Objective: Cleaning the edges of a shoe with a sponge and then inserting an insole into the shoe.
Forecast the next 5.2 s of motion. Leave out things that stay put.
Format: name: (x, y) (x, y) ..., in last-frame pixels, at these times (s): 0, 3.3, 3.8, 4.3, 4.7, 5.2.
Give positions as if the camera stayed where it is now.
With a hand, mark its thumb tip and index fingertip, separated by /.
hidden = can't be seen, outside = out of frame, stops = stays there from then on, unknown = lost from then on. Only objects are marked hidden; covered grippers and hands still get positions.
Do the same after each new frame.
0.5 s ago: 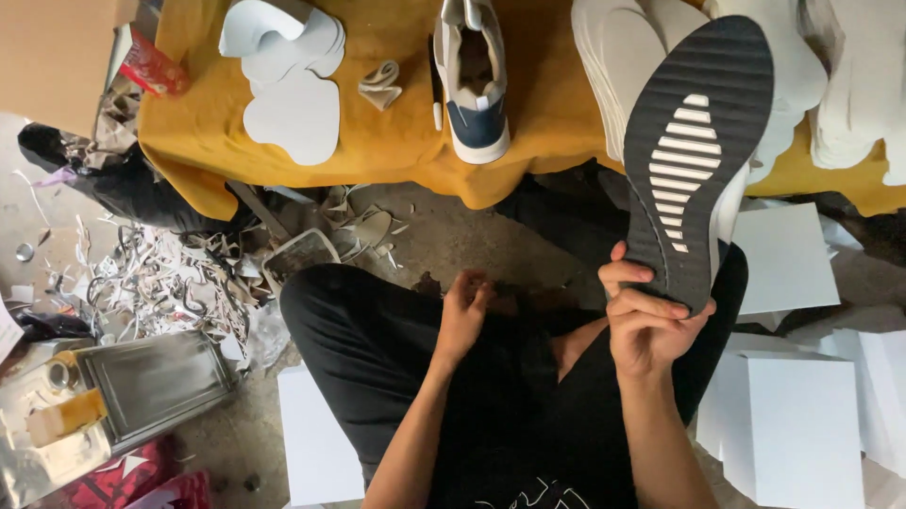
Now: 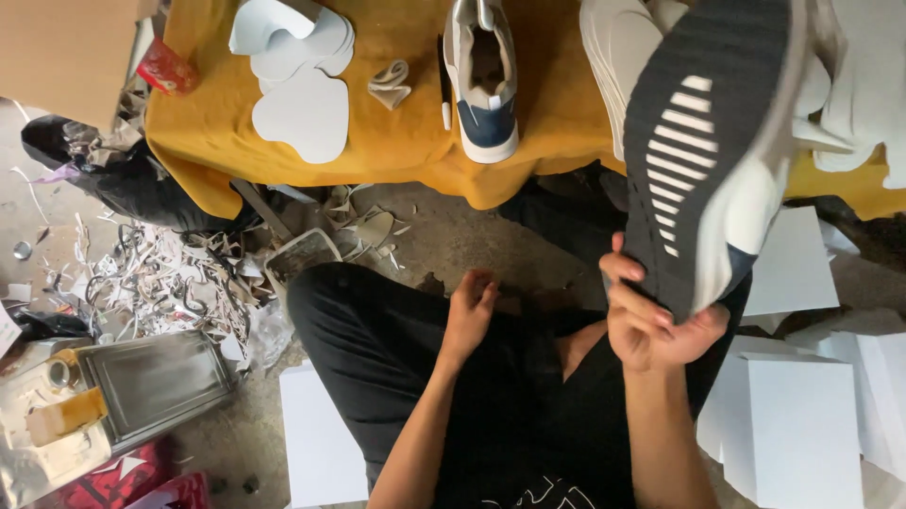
white and beige sneaker with navy heel: (708, 156) (569, 105) stops
cream and tan insole: hidden (765, 40) (765, 40) (765, 40) (758, 26) (756, 56)

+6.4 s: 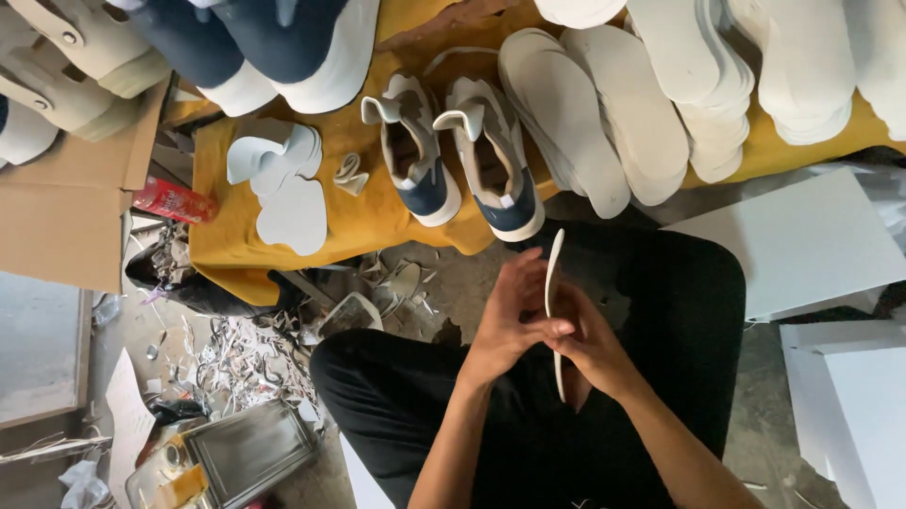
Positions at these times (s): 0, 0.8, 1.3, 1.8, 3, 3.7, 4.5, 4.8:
white and beige sneaker with navy heel: (491, 158) (488, 245) (379, 450) (333, 444) (326, 434) (319, 437) (323, 446) (357, 438)
cream and tan insole: (553, 311) (632, 283) (455, 379) (401, 443) (385, 475) (385, 470) (377, 377) (384, 344)
left hand: (565, 326)/(534, 248) (456, 282)/(514, 285) (374, 485)/(412, 479) (351, 494)/(332, 478) (340, 468)/(337, 448) (336, 460)/(328, 445) (309, 441)/(313, 431) (331, 414)/(330, 408)
right hand: (540, 334)/(543, 284) (587, 299)/(580, 267) (436, 416)/(426, 385) (382, 479)/(368, 420) (385, 457)/(369, 434) (367, 455)/(366, 427) (340, 402)/(342, 395) (361, 389)/(361, 361)

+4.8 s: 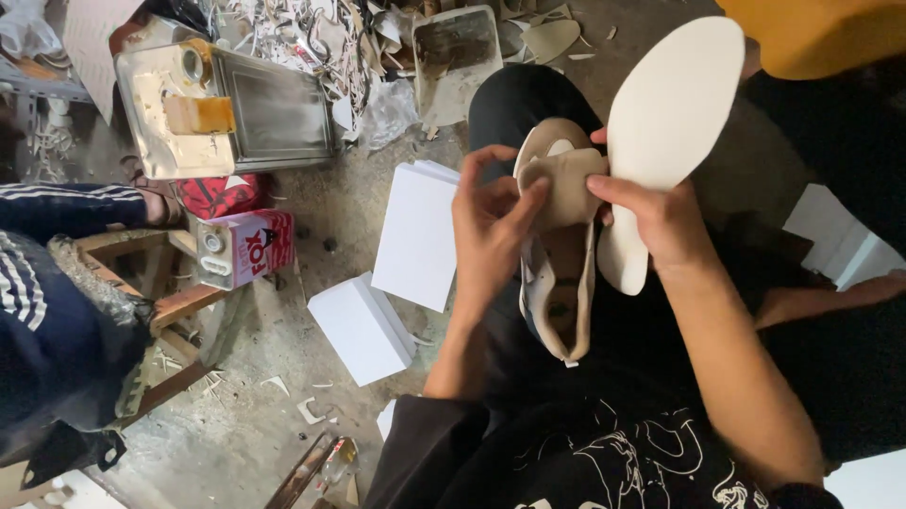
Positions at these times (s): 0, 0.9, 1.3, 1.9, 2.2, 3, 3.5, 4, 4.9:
white and beige sneaker with navy heel: (558, 238) (568, 236) (606, 264) (635, 228) (645, 225) (646, 230) (642, 234) stops
cream and tan insole: (662, 141) (628, 248) (772, 288) (747, 347) (743, 391) (646, 373) (758, 331) (736, 332) (704, 314)
left hand: (539, 186)/(532, 177) (517, 173)/(519, 140) (524, 217)/(587, 169) (574, 191)/(693, 193) (582, 196)/(695, 192) (570, 189)/(680, 181) (584, 213)/(642, 183) (596, 207)/(659, 187) (585, 198)/(670, 188)
right hand: (586, 179)/(596, 138) (575, 288)/(621, 230) (645, 311)/(684, 249) (721, 397)/(806, 327) (735, 392)/(793, 360) (652, 423)/(692, 355) (776, 370)/(812, 347) (751, 376)/(779, 320) (692, 370)/(735, 338)

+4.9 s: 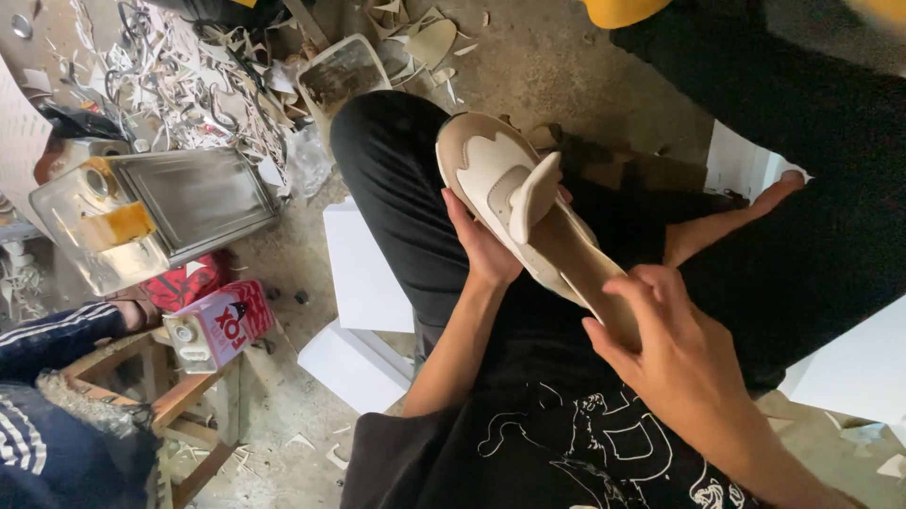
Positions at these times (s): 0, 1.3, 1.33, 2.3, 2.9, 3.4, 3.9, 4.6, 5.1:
white and beige sneaker with navy heel: (521, 212) (535, 200) (536, 199) (532, 205) (537, 206) (552, 205) (552, 210) (556, 219) (562, 219)
left hand: (449, 193)/(526, 159) (467, 159)/(539, 144) (469, 159)/(541, 144) (470, 153)/(533, 141) (470, 156)/(537, 136) (485, 153)/(560, 147) (495, 166)/(570, 151) (499, 168)/(587, 167) (510, 168)/(591, 170)
right hand: (589, 329)/(615, 286) (567, 270)/(571, 271) (568, 270)/(570, 270) (565, 232)/(550, 226) (566, 276)/(547, 234) (574, 288)/(562, 268) (567, 266)/(554, 231) (566, 367)/(556, 293) (567, 338)/(583, 296)

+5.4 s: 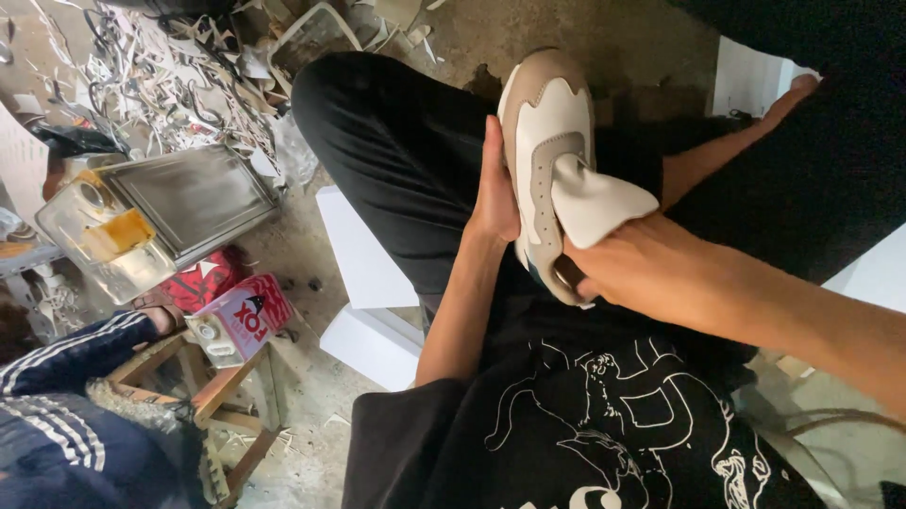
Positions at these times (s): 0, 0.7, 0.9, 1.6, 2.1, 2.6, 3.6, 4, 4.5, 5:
white and beige sneaker with navy heel: (555, 167) (561, 168) (559, 168) (553, 167) (561, 170) (561, 174) (517, 177) (512, 194) (508, 177) (539, 154)
left hand: (490, 120)/(562, 108) (500, 105)/(574, 111) (500, 106)/(576, 113) (500, 104)/(568, 109) (509, 103)/(567, 109) (506, 106)/(575, 110) (434, 140)/(507, 101) (424, 156)/(452, 104) (429, 156)/(475, 101) (452, 131)/(507, 86)
right hand: (585, 270)/(574, 241) (561, 276)/(570, 237) (555, 264)/(572, 245) (557, 258)/(579, 275) (530, 228)/(552, 252) (543, 224)/(556, 248) (618, 340)/(585, 298) (616, 260)/(607, 252) (585, 287)/(559, 286) (529, 203)/(512, 199)

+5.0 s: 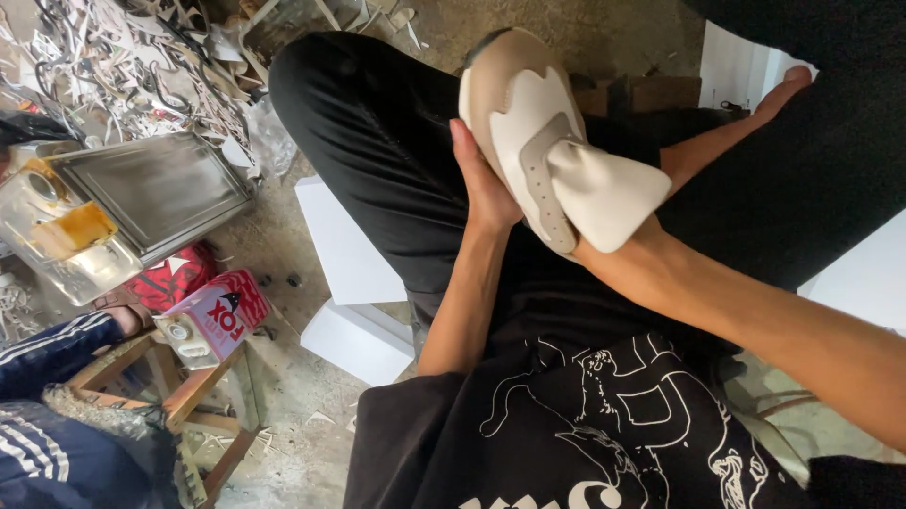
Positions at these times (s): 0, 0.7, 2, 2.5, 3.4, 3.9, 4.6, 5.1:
white and beige sneaker with navy heel: (541, 141) (541, 129) (546, 126) (543, 145) (536, 154) (538, 165) (542, 150) (541, 153)
cream and tan insole: hidden hidden hidden hidden hidden hidden (584, 262) (546, 184)
left hand: (451, 116)/(507, 69) (469, 92)/(551, 63) (475, 74)/(557, 46) (458, 91)/(586, 96) (445, 120)/(533, 89) (440, 122)/(506, 82) (441, 95)/(503, 39) (461, 82)/(589, 99)
right hand: (533, 193)/(516, 188) (563, 197)/(576, 211) (599, 206)/(596, 229) (583, 325)/(562, 311) (542, 349)/(561, 306) (524, 335)/(564, 328) (770, 226)/(739, 192) (737, 229)/(708, 198)

